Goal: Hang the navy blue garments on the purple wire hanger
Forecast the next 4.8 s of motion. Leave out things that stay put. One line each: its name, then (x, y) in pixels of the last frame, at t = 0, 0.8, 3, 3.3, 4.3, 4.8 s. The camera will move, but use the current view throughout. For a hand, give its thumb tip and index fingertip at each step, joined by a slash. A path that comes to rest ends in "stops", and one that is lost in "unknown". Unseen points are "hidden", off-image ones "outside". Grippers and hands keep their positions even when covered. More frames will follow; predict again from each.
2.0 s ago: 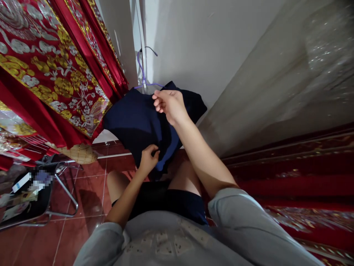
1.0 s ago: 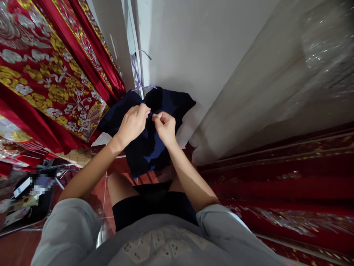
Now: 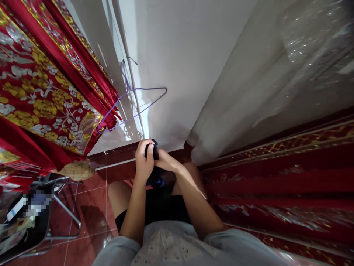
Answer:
navy blue garment: (155, 164) (149, 155) (152, 126) (143, 160) (141, 160) (146, 136)
purple wire hanger: (133, 100) (133, 100) (117, 95) (98, 106) (126, 133) (135, 116)
left hand: (149, 143)/(152, 144) (124, 162)/(123, 169) (116, 135)/(117, 130) (112, 112)/(112, 110) (108, 139)/(117, 132) (116, 142)/(119, 132)
right hand: (148, 159)/(144, 152) (152, 124)/(150, 124) unknown

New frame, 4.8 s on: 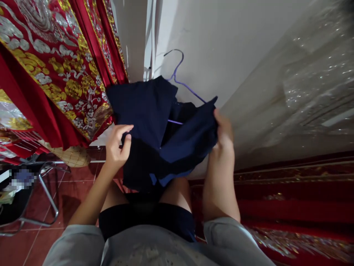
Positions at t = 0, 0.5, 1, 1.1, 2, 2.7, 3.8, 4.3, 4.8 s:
navy blue garment: (158, 134) (154, 138) (147, 130) (147, 128) (150, 131) (158, 133) (157, 132) (159, 137) (149, 167)
purple wire hanger: (153, 115) (164, 102) (166, 94) stops
left hand: (129, 134)/(134, 125) (146, 145)/(142, 133) (145, 151)/(145, 150) (147, 152)/(147, 151) (145, 158)/(146, 154) (150, 162)/(151, 163) (121, 96)/(122, 98) (122, 138)/(125, 145) (150, 144)/(153, 142)

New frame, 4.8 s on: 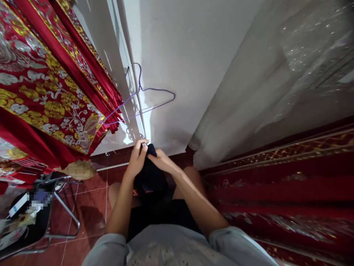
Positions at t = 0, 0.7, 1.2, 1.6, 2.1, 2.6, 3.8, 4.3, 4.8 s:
navy blue garment: (149, 170) (150, 152) (146, 147) (144, 152) (161, 142) (158, 138) (140, 158) (150, 135) (147, 134)
purple wire hanger: (139, 100) (139, 100) (151, 104) (150, 106) (141, 97) (141, 96) (118, 127) (128, 89) hidden
left hand: (146, 147)/(149, 144) (117, 158)/(116, 164) (112, 125)/(111, 130) (118, 115)/(124, 111) (121, 109)/(126, 107) (111, 122)/(112, 122) (107, 133)/(109, 133) (139, 146)/(140, 136) (139, 150)/(138, 150)
right hand: (145, 154)/(145, 158) (160, 123)/(168, 129) (170, 124)/(179, 129) (170, 122)/(171, 122) unknown

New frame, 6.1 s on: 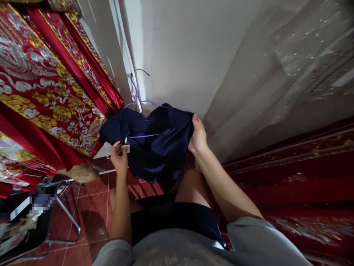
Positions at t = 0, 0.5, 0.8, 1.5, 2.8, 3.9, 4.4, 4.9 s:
navy blue garment: (152, 142) (152, 144) (152, 142) (151, 139) (150, 137) (150, 140) (155, 136) (152, 172)
left hand: (128, 147)/(122, 144) (137, 143)/(138, 144) (147, 164)/(144, 162) (156, 172)/(148, 167) (153, 170)/(148, 165) (114, 114)/(114, 116) (130, 157)/(132, 162) (143, 151)/(145, 145)

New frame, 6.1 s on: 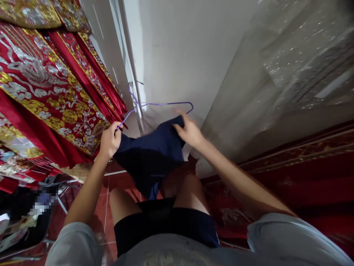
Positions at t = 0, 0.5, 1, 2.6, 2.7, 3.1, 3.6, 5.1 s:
navy blue garment: (150, 155) (161, 139) (155, 139) (145, 145) (145, 146) (140, 142) (144, 140) (148, 145)
purple wire hanger: (145, 109) (134, 105) (132, 105) (137, 107) stops
left hand: (120, 132)/(125, 127) (113, 123)/(116, 125) (116, 122)/(119, 123) (128, 155)/(128, 155) (132, 157)/(133, 158) (137, 161)/(139, 159) (139, 160)/(136, 157) (144, 133)/(142, 124)

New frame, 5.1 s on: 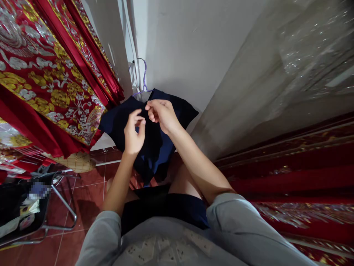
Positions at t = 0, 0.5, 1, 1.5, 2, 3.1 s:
navy blue garment: (149, 134) (152, 131) (148, 126) (148, 159) (146, 147) (146, 141)
purple wire hanger: (144, 89) (144, 89) (144, 89) (144, 89) (144, 89) (156, 97)
left hand: (144, 122)/(142, 112) (143, 103)/(143, 108) (114, 133)/(127, 137) (142, 130)/(144, 127) (120, 150)/(119, 154) (111, 136)/(108, 139)
right hand: (144, 97)/(146, 109) (147, 114)/(147, 120) (146, 137)/(148, 142) (143, 146)/(142, 144) (147, 113)/(149, 117) (162, 118)/(170, 122)

